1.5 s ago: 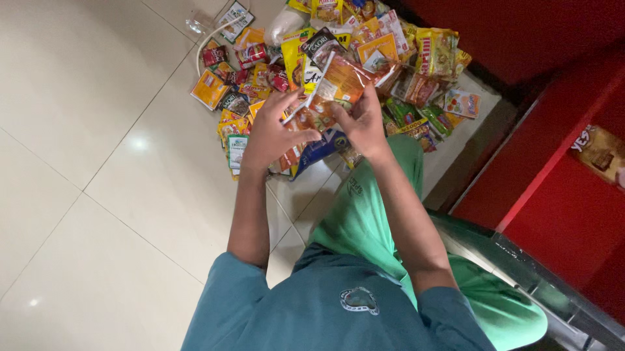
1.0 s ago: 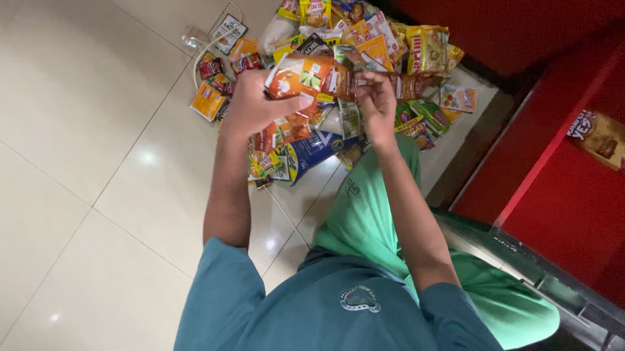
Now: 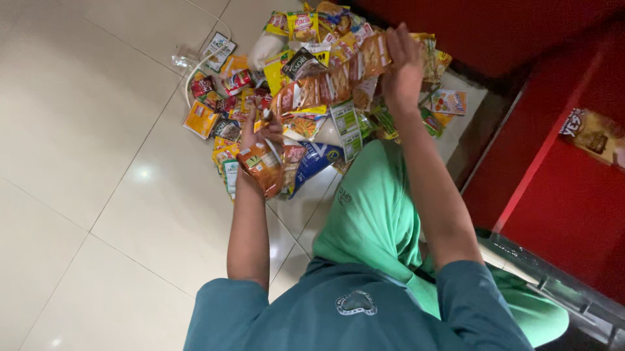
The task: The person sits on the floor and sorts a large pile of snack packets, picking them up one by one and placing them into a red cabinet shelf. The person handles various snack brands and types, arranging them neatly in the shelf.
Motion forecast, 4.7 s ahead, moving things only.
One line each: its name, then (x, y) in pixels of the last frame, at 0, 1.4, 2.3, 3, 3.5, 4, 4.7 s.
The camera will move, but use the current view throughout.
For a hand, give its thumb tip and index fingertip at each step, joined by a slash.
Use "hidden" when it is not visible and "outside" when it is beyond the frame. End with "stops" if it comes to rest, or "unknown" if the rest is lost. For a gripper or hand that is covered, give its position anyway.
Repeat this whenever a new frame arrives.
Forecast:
strip of orange Wedang Jahe sachets: (308, 93) (317, 101) (278, 137) (277, 111) (243, 104) (280, 117) (318, 104)
left hand: (250, 108)/(269, 114) (304, 130)/(307, 125) (197, 155)/(212, 140) (206, 166)/(234, 138) (193, 164)/(215, 118) (259, 135)/(273, 114) (312, 116)/(296, 88)
right hand: (397, 71)/(391, 31) (339, 86)/(343, 80) (303, 139)/(312, 102) (333, 93)/(335, 61) (303, 72)/(301, 41) (331, 113)/(329, 83) (321, 116)/(325, 93)

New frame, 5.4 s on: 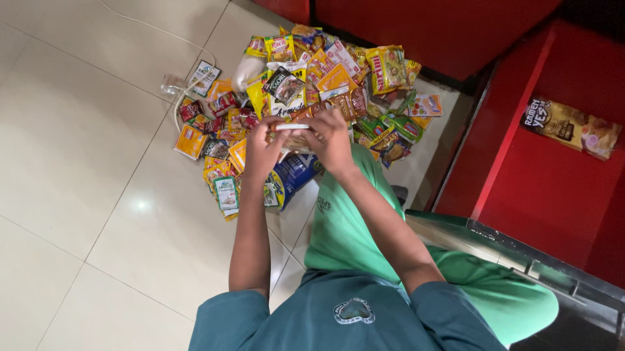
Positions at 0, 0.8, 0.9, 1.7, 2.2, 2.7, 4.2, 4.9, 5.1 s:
strip of orange Wedang Jahe sachets: (298, 129) (301, 109) (302, 108) (309, 123) (312, 112) (308, 121) (317, 119) (308, 102) (307, 97)
left hand: (289, 128)/(282, 116) (294, 108)/(284, 84) (295, 111)/(284, 86) (289, 119)/(288, 97) (306, 108)/(303, 89) (295, 118)/(302, 104) (299, 121)/(299, 100) (300, 107)/(294, 93) (304, 105)/(292, 81)
right hand: (302, 132)/(301, 119) (303, 118)/(301, 100) (303, 117)/(302, 100) (314, 109)/(316, 89) (355, 93)/(314, 91) (312, 107)/(320, 83) (327, 98)/(319, 87) (325, 96)/(329, 73) (326, 96)/(331, 63)

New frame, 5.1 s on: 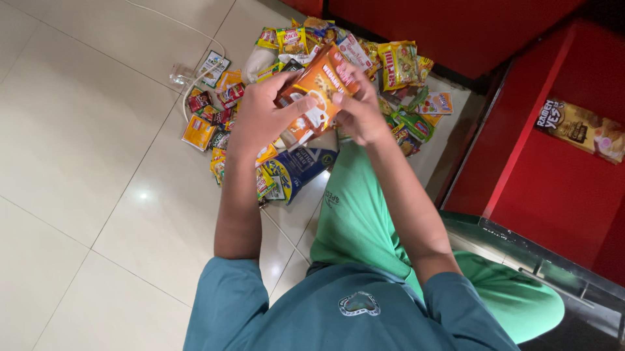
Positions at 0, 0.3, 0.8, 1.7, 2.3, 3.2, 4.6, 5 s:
strip of orange Wedang Jahe sachets: (315, 96) (321, 79) (363, 69) (344, 92) (345, 97) (331, 106) (334, 127) (330, 116)
left hand: (312, 103)/(301, 80) (306, 134)/(301, 96) (309, 150)/(307, 136) (309, 117)/(302, 81) (343, 107)/(343, 77) (324, 86)/(325, 71) (328, 113)/(329, 102) (328, 120)/(313, 84)
right hand: (335, 95)/(340, 63) (334, 77)/(348, 27) (405, 33)/outside (365, 81)/(391, 47) (346, 104)/(370, 54) (349, 122)/(348, 81) (349, 109)/(352, 77) (338, 112)/(340, 86)

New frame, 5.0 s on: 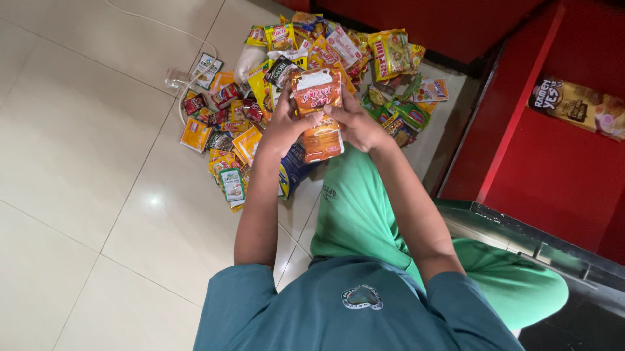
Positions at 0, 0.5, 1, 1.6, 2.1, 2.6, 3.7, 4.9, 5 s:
strip of orange Wedang Jahe sachets: (319, 112) (316, 113) (328, 115) (321, 120) (324, 124) (327, 121) (516, 134) outside outside
left hand: (317, 117)/(300, 81) (317, 120)/(305, 82) (310, 122)/(312, 94) (315, 118)/(313, 93) (307, 128)/(311, 95) (323, 123)/(318, 105) (505, 129)/(505, 99) outside outside
right hand: (326, 108)/(328, 81) (339, 108)/(317, 103) (347, 89)/(338, 79) (341, 110)/(336, 69) (339, 108)/(324, 97) (326, 135)/(339, 85) (490, 167)/(580, 109) outside outside

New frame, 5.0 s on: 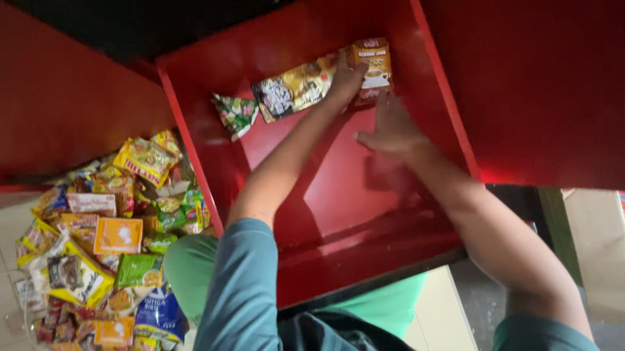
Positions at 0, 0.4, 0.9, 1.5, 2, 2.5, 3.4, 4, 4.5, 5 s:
strip of orange Wedang Jahe sachets: (371, 70) (374, 61) (367, 69) (367, 69) (367, 69) (367, 69) (359, 64) (367, 77) (367, 115) (365, 126)
left hand: (363, 63)/(355, 51) (368, 53)/(347, 42) (334, 79)/(331, 69) (332, 102)/(331, 68) (312, 136)/(308, 104) (306, 133)/(311, 101) (298, 129)/(306, 101) (298, 132)/(308, 102) (300, 133)/(308, 112) (304, 134)/(317, 93)
right hand: (359, 137)/(382, 87) (356, 148)/(374, 101) (358, 149)/(374, 103) (357, 153)/(371, 106) (356, 161)/(364, 120) (338, 149)/(341, 112) (344, 96)/(365, 66) (348, 102)/(379, 82) (358, 141)/(390, 106) (351, 138)/(377, 103)

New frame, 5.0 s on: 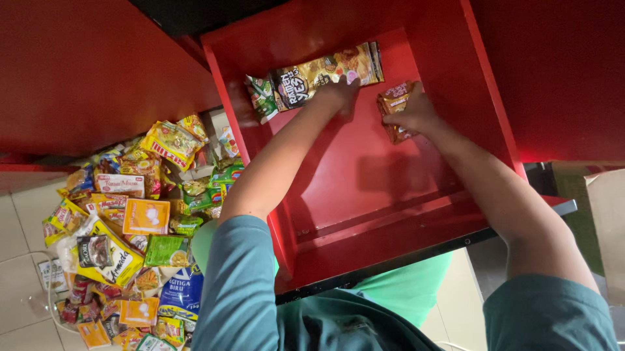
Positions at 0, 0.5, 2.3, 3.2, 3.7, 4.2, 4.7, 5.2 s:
strip of orange Wedang Jahe sachets: (400, 110) (364, 106) (44, 275) outside outside outside (11, 338) outside
left hand: (343, 117)/(355, 76) (351, 133)/(339, 70) unknown
right hand: (387, 122)/(412, 88) (370, 124)/(376, 65) (90, 350)/(64, 305) outside outside (71, 274)/(13, 283) (115, 228)/(88, 222) (13, 284)/outside

